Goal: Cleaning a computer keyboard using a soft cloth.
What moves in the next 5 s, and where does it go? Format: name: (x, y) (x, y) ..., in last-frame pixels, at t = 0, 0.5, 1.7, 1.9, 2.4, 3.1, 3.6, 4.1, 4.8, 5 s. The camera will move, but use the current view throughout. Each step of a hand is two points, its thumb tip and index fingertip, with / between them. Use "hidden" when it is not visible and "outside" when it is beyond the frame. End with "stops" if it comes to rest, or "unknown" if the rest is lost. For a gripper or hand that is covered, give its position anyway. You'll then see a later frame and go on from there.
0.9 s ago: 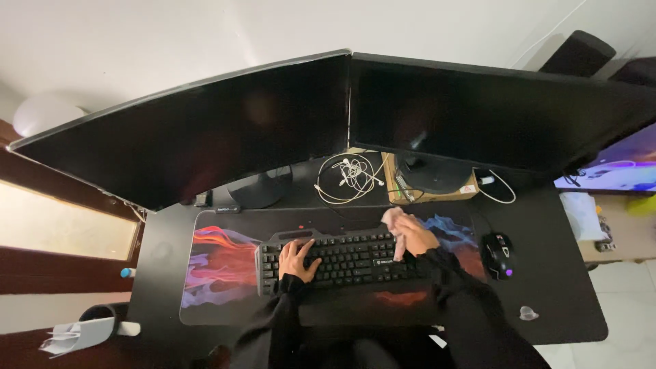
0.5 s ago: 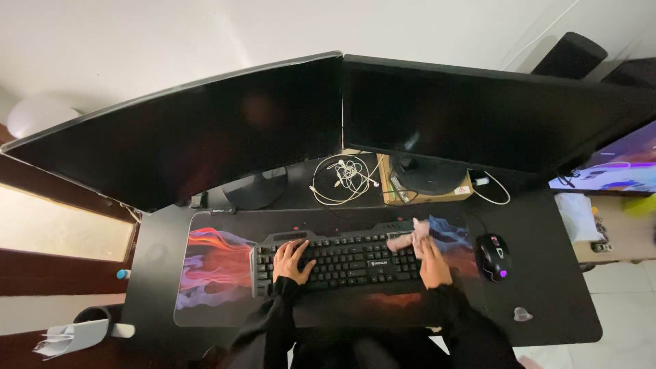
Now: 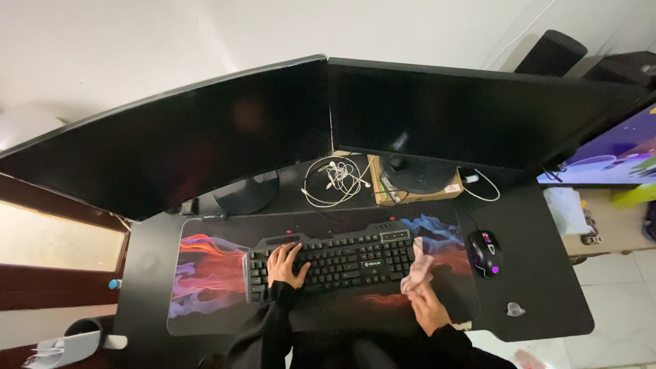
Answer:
pale pink cloth: (418, 270) (398, 273) (338, 288) (324, 291) (272, 297) (243, 255) (300, 242) (312, 248) (300, 231) (299, 225)
left hand: (308, 263)/(299, 243) (299, 263)/(292, 247) (254, 273)/(251, 269) (255, 273)/(253, 270) (249, 276)/(249, 274) (235, 285)/(236, 283) (251, 278)/(250, 271) (279, 257)/(278, 247) (272, 223)/(277, 218) (257, 221)/(263, 218)
right hand: (409, 300)/(407, 292) (388, 298)/(373, 284) (358, 298)/(336, 293) (342, 299)/(320, 295) (283, 306)/(270, 300) (253, 257)/(241, 250) (310, 250)/(302, 238) (327, 230)/(320, 228) (329, 220)/(326, 210) (346, 216)/(335, 209)

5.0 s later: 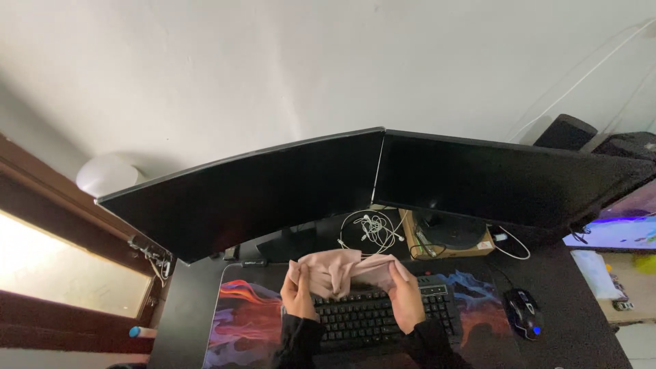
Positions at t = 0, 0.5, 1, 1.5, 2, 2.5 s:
pale pink cloth: (343, 273) (348, 271) (355, 284) (351, 268) (363, 127) (301, 143)
left hand: (303, 267)/(307, 266) (367, 297)/(364, 275) (332, 271)/(327, 265) (369, 295)/(367, 286) (307, 315)/(310, 311) (272, 267)/(274, 262)
right hand: (391, 265)/(378, 258) (378, 259)/(337, 260) (378, 256)/(353, 258) (369, 258)/(348, 260) (358, 130)/(358, 114) (283, 147)/(283, 129)

